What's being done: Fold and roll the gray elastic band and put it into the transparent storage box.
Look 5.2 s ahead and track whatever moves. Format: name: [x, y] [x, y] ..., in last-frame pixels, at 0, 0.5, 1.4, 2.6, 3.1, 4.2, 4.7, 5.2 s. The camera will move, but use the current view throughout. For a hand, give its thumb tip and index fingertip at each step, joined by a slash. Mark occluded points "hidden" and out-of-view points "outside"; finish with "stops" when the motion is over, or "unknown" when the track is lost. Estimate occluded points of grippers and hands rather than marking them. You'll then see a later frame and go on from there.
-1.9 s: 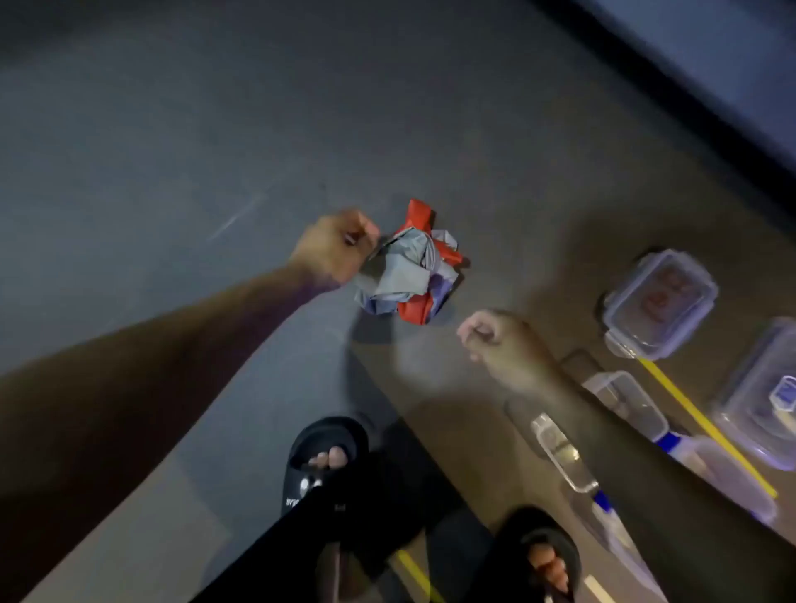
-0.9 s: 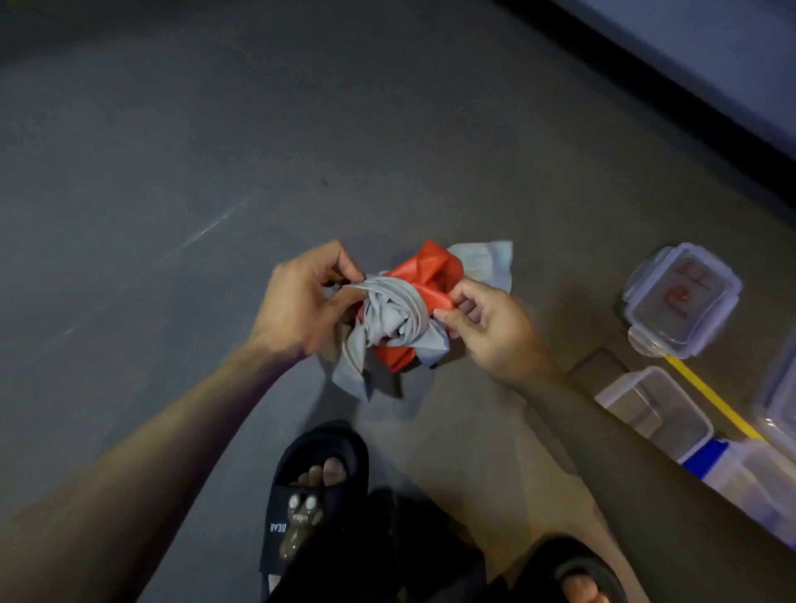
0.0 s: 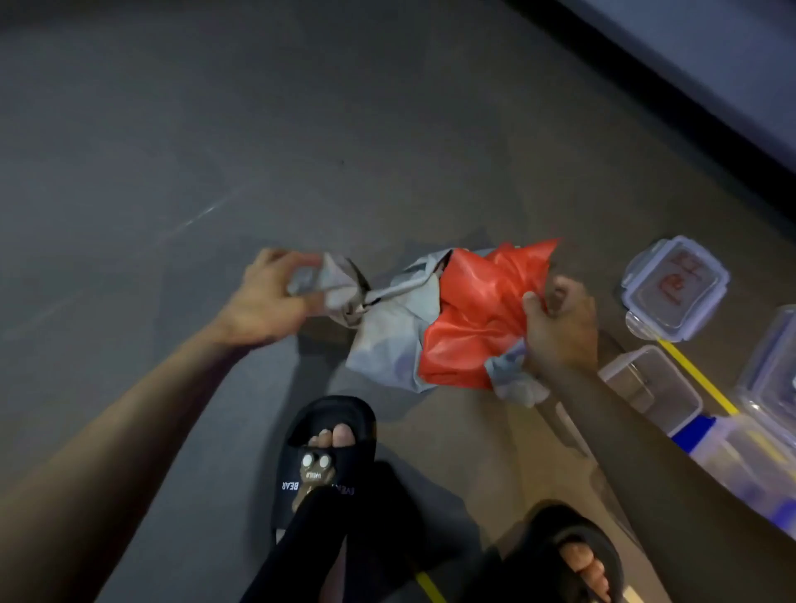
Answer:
gray elastic band: [391, 323] [399, 316] [381, 304] [372, 292] [239, 104] [565, 179] outside hidden
red elastic band: [479, 311] [483, 319] [478, 331] [482, 326] [379, 240] [348, 277] stops
left hand: [333, 298]/[325, 278] [393, 298]/[387, 304] [401, 327]/[412, 299] [356, 307]/[340, 281] [233, 119]/[203, 105] [541, 119]/[552, 98] outside unknown
right hand: [528, 297]/[546, 286] [473, 345]/[483, 336] [479, 337]/[486, 312] [494, 323]/[523, 284] [393, 234]/[397, 205] [570, 135]/[546, 147] outside unknown

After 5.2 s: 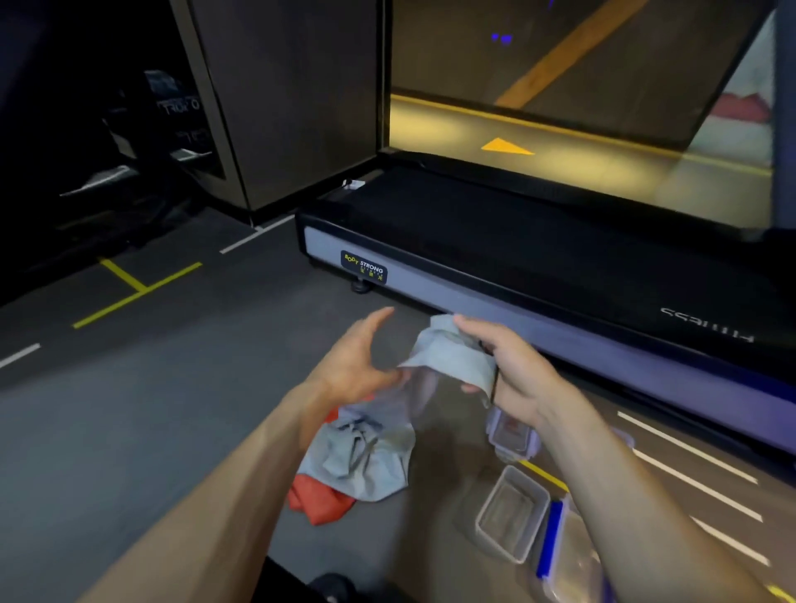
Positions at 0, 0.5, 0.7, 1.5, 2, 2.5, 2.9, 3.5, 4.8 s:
gray elastic band: [392, 416] [406, 444] [394, 443] [434, 486] [415, 463] [398, 466] [395, 474] [402, 493] [425, 502]
left hand: [404, 376]/[391, 309] [426, 361]/[432, 356] [418, 352]/[395, 374] [425, 415]/[426, 405] [396, 339]/[399, 348] [390, 341]/[381, 348] [397, 363]/[396, 369] [417, 359]/[416, 359] [431, 360]/[445, 364]
right hand: [451, 322]/[434, 328] [460, 339]/[450, 348] [474, 327]/[467, 340] [458, 357]/[477, 380] [479, 359]/[481, 368] [472, 401]/[449, 421] [487, 437]/[437, 409] [432, 380]/[444, 385] [453, 365]/[473, 382]

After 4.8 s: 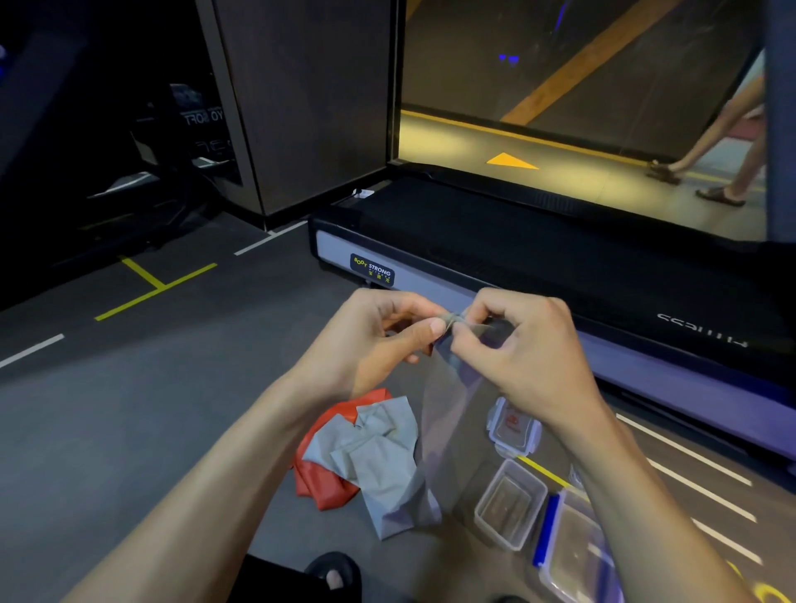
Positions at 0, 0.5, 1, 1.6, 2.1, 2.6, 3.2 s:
gray elastic band: [429, 441] [435, 439] [430, 437] [429, 423] [401, 409] [425, 398] [441, 418]
left hand: [437, 327]/[448, 330] [439, 333]/[447, 328] [437, 328]/[444, 328] [432, 309]/[432, 320] [416, 278]/[412, 292] [430, 289]/[429, 298] [456, 330]/[454, 341]
right hand: [455, 326]/[472, 342] [456, 321]/[476, 341] [455, 324]/[470, 344] [453, 320]/[462, 331] [479, 295]/[484, 283] [518, 273]/[485, 277] [466, 314]/[440, 299]

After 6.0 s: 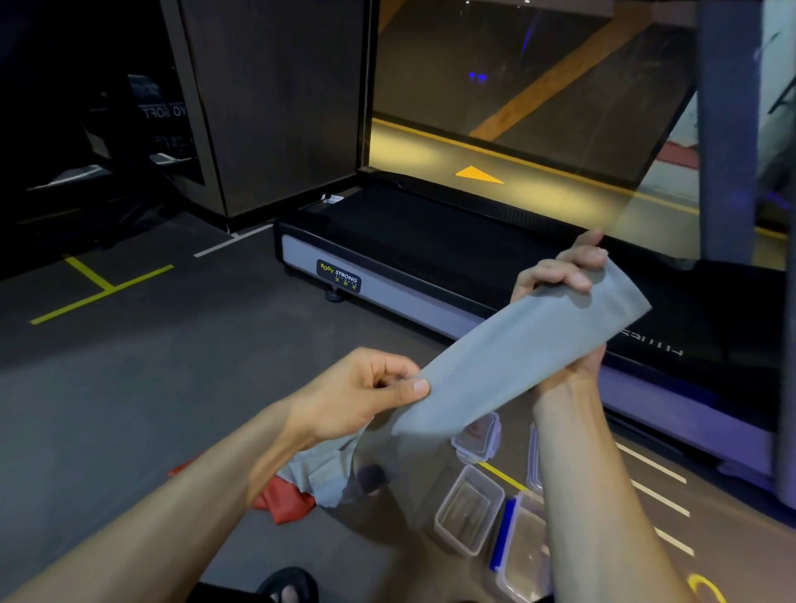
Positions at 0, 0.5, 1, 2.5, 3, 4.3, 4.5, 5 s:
gray elastic band: [463, 388] [436, 388] [405, 402] [398, 430] [397, 427] [379, 420] [357, 441] [346, 446]
left hand: [429, 386]/[429, 408] [410, 379]/[404, 401] [385, 382]/[379, 400] [416, 402]/[399, 410] [410, 390]/[395, 410] [389, 392]/[365, 398] [388, 388]/[377, 396] [389, 401]/[376, 414]

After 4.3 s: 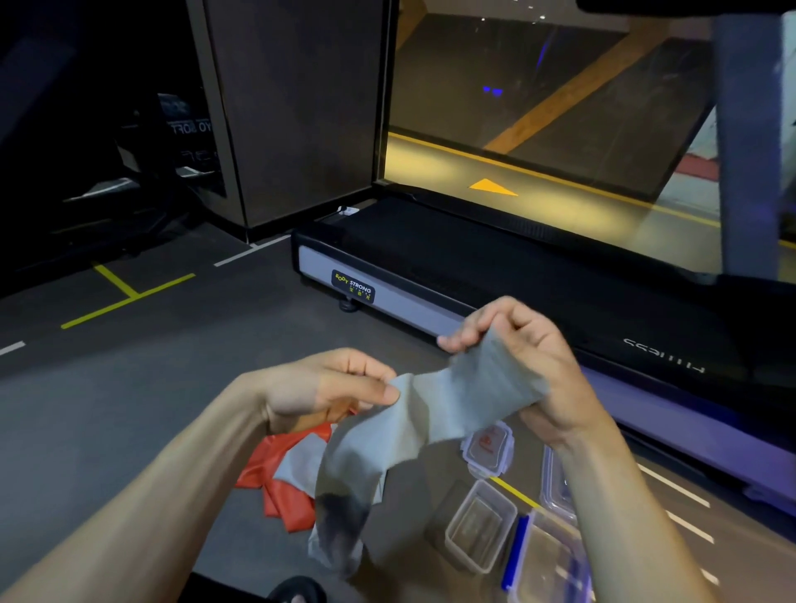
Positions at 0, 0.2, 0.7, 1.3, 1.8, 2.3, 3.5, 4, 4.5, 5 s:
gray elastic band: [392, 429] [370, 449] [360, 454] [421, 434] [426, 427] [386, 392] [391, 450] [443, 424] [453, 413] [445, 416]
left hand: [402, 402]/[379, 408] [401, 398]/[390, 405] [402, 411]/[389, 423] [427, 415]/[403, 423] [413, 406]/[407, 420] [393, 340]/[422, 350] [418, 398]/[401, 411] [429, 421]/[421, 430] [433, 421]/[421, 431] [425, 405]/[423, 427]
right hand: [483, 319]/[475, 331] [416, 372]/[409, 382] [402, 391]/[396, 396] [517, 311]/[503, 320] [533, 318]/[517, 326] [468, 340]/[458, 349] [412, 379]/[407, 382] [511, 313]/[499, 323] [539, 310]/[525, 323] [542, 318]/[529, 330]

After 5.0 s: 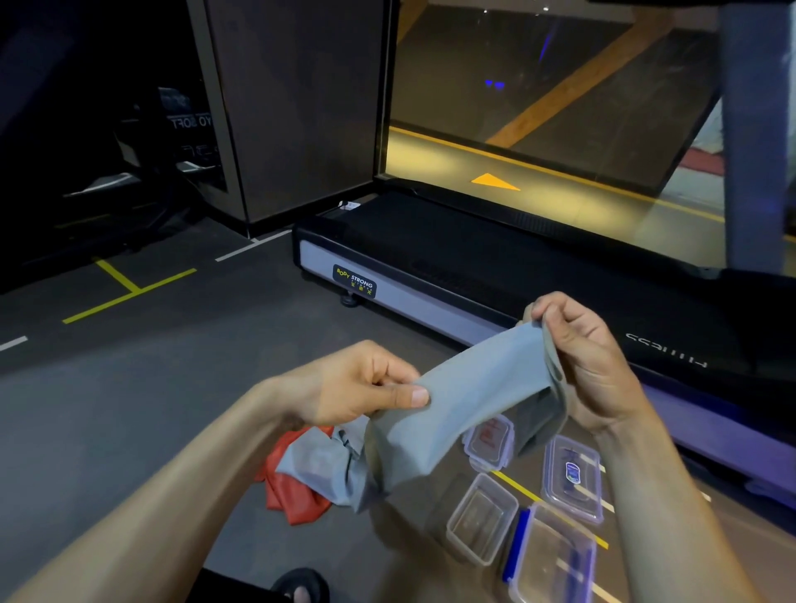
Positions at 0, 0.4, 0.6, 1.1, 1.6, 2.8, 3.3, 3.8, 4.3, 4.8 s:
gray elastic band: [448, 408] [385, 418] [387, 426] [374, 442] [412, 433] [382, 418] [394, 429] [379, 448] [461, 397] [470, 392]
left hand: [428, 397]/[425, 419] [404, 357]/[419, 383] [403, 377]/[414, 397] [408, 383]/[407, 406] [416, 427]/[411, 440] [398, 354]/[412, 378] [413, 377]/[416, 399] [410, 398]/[388, 415] [423, 411]/[412, 416] [419, 404]/[418, 408]
right hand: [546, 310]/[533, 322] [484, 328]/[475, 343] [463, 327]/[451, 338] [406, 370]/[399, 379] [446, 356]/[447, 362] [504, 319]/[493, 329] [462, 315]/[453, 329] [418, 374]/[416, 383] [524, 295]/[523, 310] [539, 290]/[531, 305]

